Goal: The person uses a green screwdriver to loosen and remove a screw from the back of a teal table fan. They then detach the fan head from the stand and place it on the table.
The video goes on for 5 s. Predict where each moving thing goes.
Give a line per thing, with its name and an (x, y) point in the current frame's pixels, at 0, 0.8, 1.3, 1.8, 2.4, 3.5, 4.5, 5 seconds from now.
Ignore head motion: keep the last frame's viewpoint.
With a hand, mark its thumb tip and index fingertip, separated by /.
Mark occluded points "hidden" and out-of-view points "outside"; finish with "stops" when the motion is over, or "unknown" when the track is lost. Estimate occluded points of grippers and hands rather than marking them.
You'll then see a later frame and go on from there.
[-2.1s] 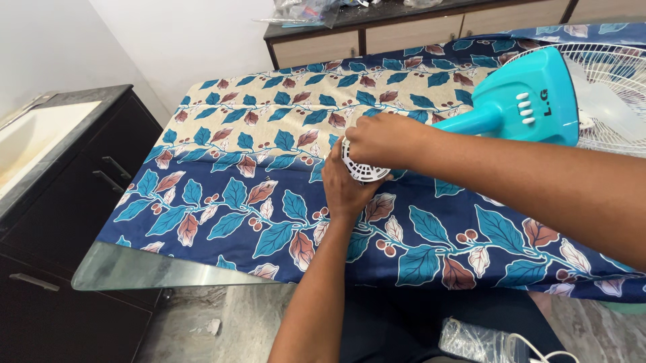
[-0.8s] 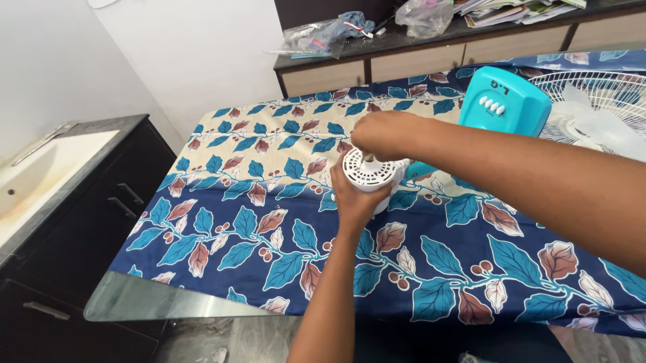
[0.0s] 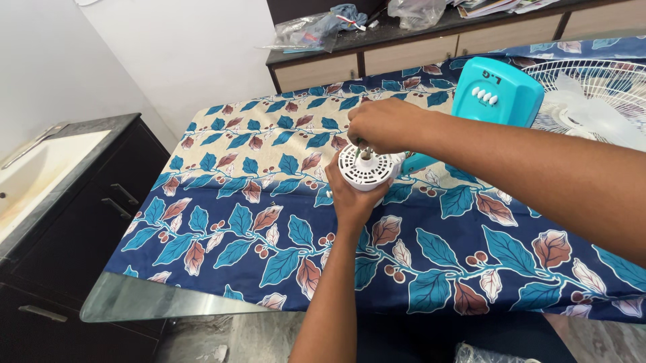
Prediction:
right hand: (369, 148)/(361, 145) (367, 150)/(360, 147) (367, 157)/(352, 155) (373, 157)/(362, 147) (371, 154)/(366, 148) (362, 155)/(346, 155) (369, 159)/(360, 154) (372, 158)/(370, 152)

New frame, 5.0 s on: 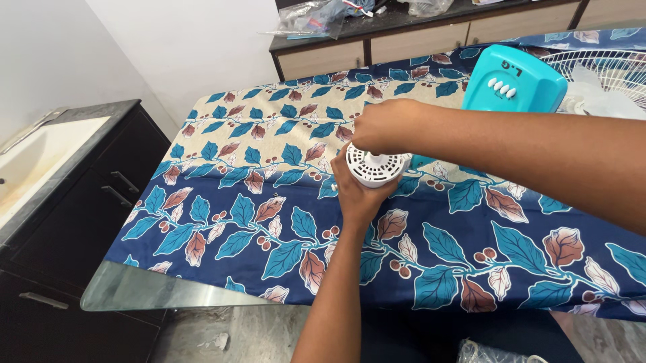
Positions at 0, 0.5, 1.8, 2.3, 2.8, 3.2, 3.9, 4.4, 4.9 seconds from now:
right hand: (380, 149)/(378, 143) (381, 151)/(376, 147) (383, 156)/(373, 151) (379, 154)/(373, 148) (368, 156)/(360, 147) (381, 157)/(374, 151) (379, 153)/(367, 143) (383, 154)/(381, 147) (380, 160)/(368, 152)

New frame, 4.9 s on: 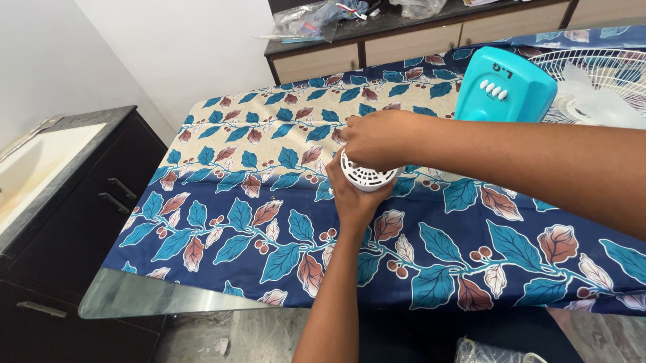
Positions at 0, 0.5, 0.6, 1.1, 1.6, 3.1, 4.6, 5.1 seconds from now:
teal table fan with white motor housing: (474, 111) (475, 110) (475, 111) (476, 108) (474, 107) (474, 108) (459, 126) (440, 121)
green screwdriver: hidden hidden hidden hidden hidden hidden (420, 181) (396, 163)
left hand: (396, 180)/(347, 147) (397, 180)/(348, 147) (397, 180)/(347, 147) (389, 181)/(344, 144) (379, 183)/(343, 144) (378, 186)/(343, 146) (381, 171)/(342, 135) (391, 187)/(380, 171)
right hand: (375, 161)/(363, 154) (376, 160)/(364, 153) (380, 159)/(371, 152) (378, 154)/(370, 152) (362, 147)/(349, 150) (361, 150)/(345, 151) (407, 178)/(420, 179) (394, 172)/(403, 154)

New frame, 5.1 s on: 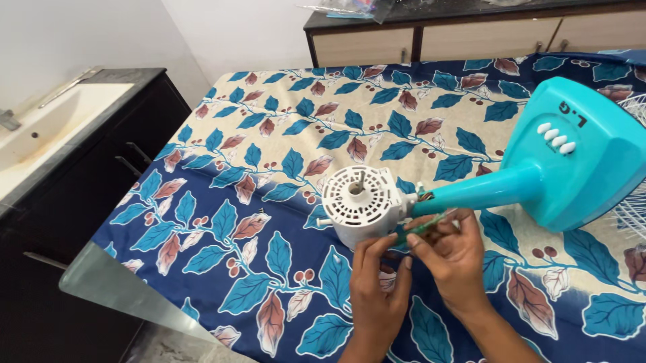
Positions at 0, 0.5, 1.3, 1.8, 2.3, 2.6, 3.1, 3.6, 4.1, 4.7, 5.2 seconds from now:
teal table fan with white motor housing: (495, 189) (495, 189) (497, 192) (497, 194) (497, 193) (497, 193) (493, 197) (493, 197) (524, 198) (521, 211) (510, 209)
green screwdriver: (420, 228) (399, 261) (324, 175) (331, 178) (331, 174) (329, 177) (375, 272) (379, 221) (348, 222) (352, 242) (347, 246)
left hand: (406, 261)/(395, 238) (399, 263)/(395, 247) (330, 175)/(330, 169) (347, 180)/(327, 179) (351, 171)/(339, 173) (337, 172)/(344, 170) (378, 288)/(380, 270) (369, 266)/(291, 203) (382, 270)/(320, 213) (382, 268)/(324, 214) (384, 269)/(326, 218)
right hand: (415, 237)/(432, 216) (424, 251)/(403, 254) (416, 233)/(394, 247) (417, 233)/(395, 247) (418, 230)/(395, 246) (419, 230)/(394, 246) (385, 320)/(379, 245) (379, 236)/(374, 195) (366, 233)/(352, 217) (357, 257)/(367, 239) (349, 253)/(367, 243)

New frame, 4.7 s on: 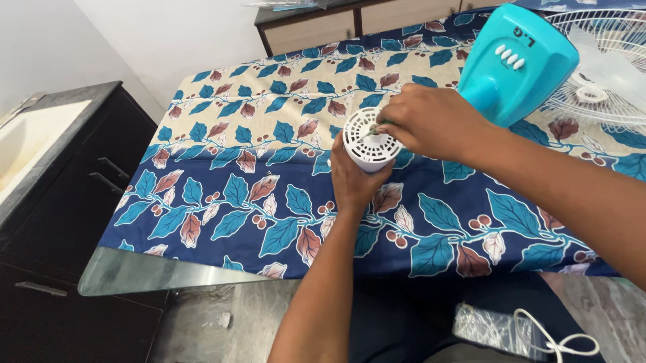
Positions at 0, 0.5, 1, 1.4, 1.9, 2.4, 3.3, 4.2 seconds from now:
teal table fan with white motor housing: (480, 100) (473, 101) (473, 101) (468, 102) stops
green screwdriver: (378, 127) (374, 131) (373, 132) (368, 131) (366, 134) hidden hidden hidden
right hand: (384, 134)/(387, 124) (378, 133)/(388, 126) (378, 131)/(391, 126) (385, 132)/(372, 127) (385, 134)/(365, 125) (380, 136)/(360, 127) (377, 139)/(356, 125) (377, 135)/(364, 125)

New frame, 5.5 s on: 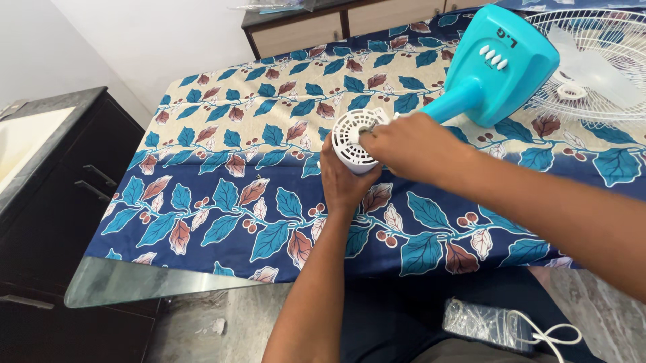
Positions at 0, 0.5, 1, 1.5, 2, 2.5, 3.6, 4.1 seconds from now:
green screwdriver: (367, 132) (370, 145) (383, 145) (379, 150) (381, 151) (349, 144) (348, 141) (342, 152)
right hand: (383, 156)/(377, 144) (384, 158)/(376, 146) (377, 147)/(375, 144) (383, 146)/(375, 152) (373, 155)/(380, 150) (361, 147)/(361, 146) (353, 150)/(355, 135) (363, 148)/(361, 138)

